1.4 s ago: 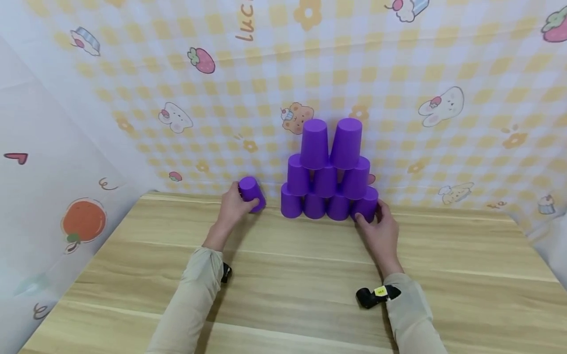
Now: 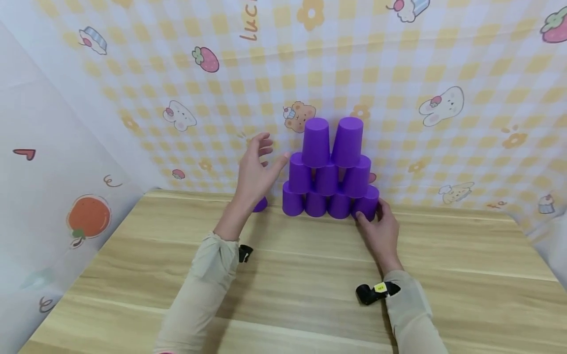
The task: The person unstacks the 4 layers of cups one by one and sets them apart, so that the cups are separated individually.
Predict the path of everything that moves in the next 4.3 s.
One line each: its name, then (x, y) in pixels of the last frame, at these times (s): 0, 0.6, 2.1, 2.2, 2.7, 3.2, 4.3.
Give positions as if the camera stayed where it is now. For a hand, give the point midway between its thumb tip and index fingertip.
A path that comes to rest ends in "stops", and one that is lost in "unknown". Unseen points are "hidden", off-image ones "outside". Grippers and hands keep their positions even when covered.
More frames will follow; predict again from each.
purple plastic cup: (315, 143) (317, 142) (296, 132) (295, 132) (284, 132) (262, 137) (226, 167)
left hand: (276, 143) (311, 132) (292, 126) (291, 126) (279, 128) (256, 129) (217, 158)

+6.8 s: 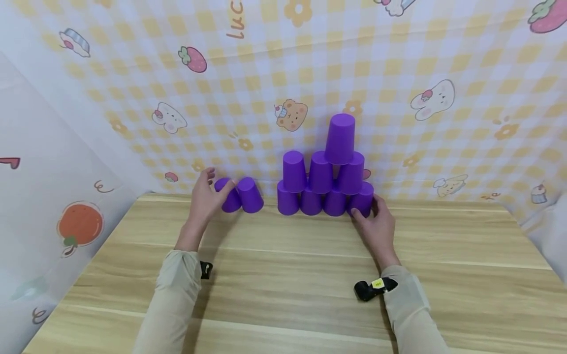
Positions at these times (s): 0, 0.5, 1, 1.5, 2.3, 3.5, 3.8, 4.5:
purple plastic cup: (340, 139) (340, 139) (340, 139) (340, 139) (332, 136) (272, 137) (254, 139) (193, 157)
left hand: (221, 174) (259, 143) (317, 125) (336, 117) (332, 115) (268, 122) (248, 124) (185, 143)

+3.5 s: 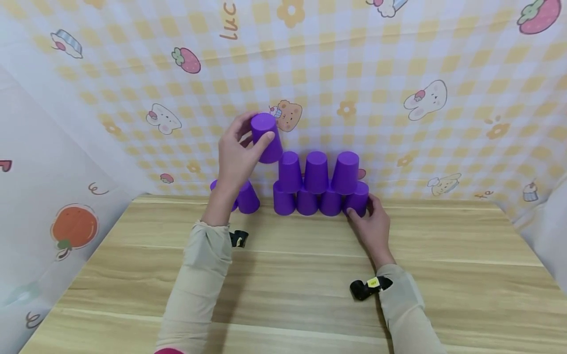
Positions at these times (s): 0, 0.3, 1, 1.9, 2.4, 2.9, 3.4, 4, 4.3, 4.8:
purple plastic cup: (267, 138) (249, 140) (188, 157) (183, 178) (195, 186) (204, 193) stops
left hand: (262, 122) (242, 125) (179, 144) (172, 167) (184, 176) (195, 183) (192, 186) (192, 186) (186, 178) (205, 159)

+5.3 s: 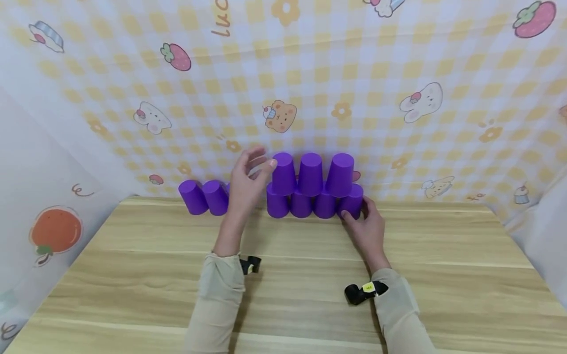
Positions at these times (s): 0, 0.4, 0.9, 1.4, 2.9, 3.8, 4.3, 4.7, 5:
purple plastic cup: (283, 173) (283, 173) (284, 173) (278, 171) (180, 182) (165, 196) (171, 200) (172, 195) (171, 194)
left hand: (264, 154) (272, 154) (281, 162) (273, 159) (165, 171) (151, 190) (159, 195) (160, 197) (163, 200)

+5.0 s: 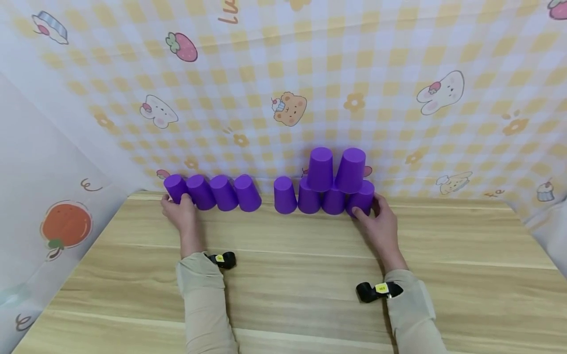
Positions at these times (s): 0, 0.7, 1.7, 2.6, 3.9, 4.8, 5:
purple plastic cup: (321, 169) (321, 169) (321, 169) (321, 170) (314, 164) (305, 161) (303, 161)
left hand: (170, 196) (158, 166) (312, 161) (316, 163) (307, 157) (296, 153) (294, 153)

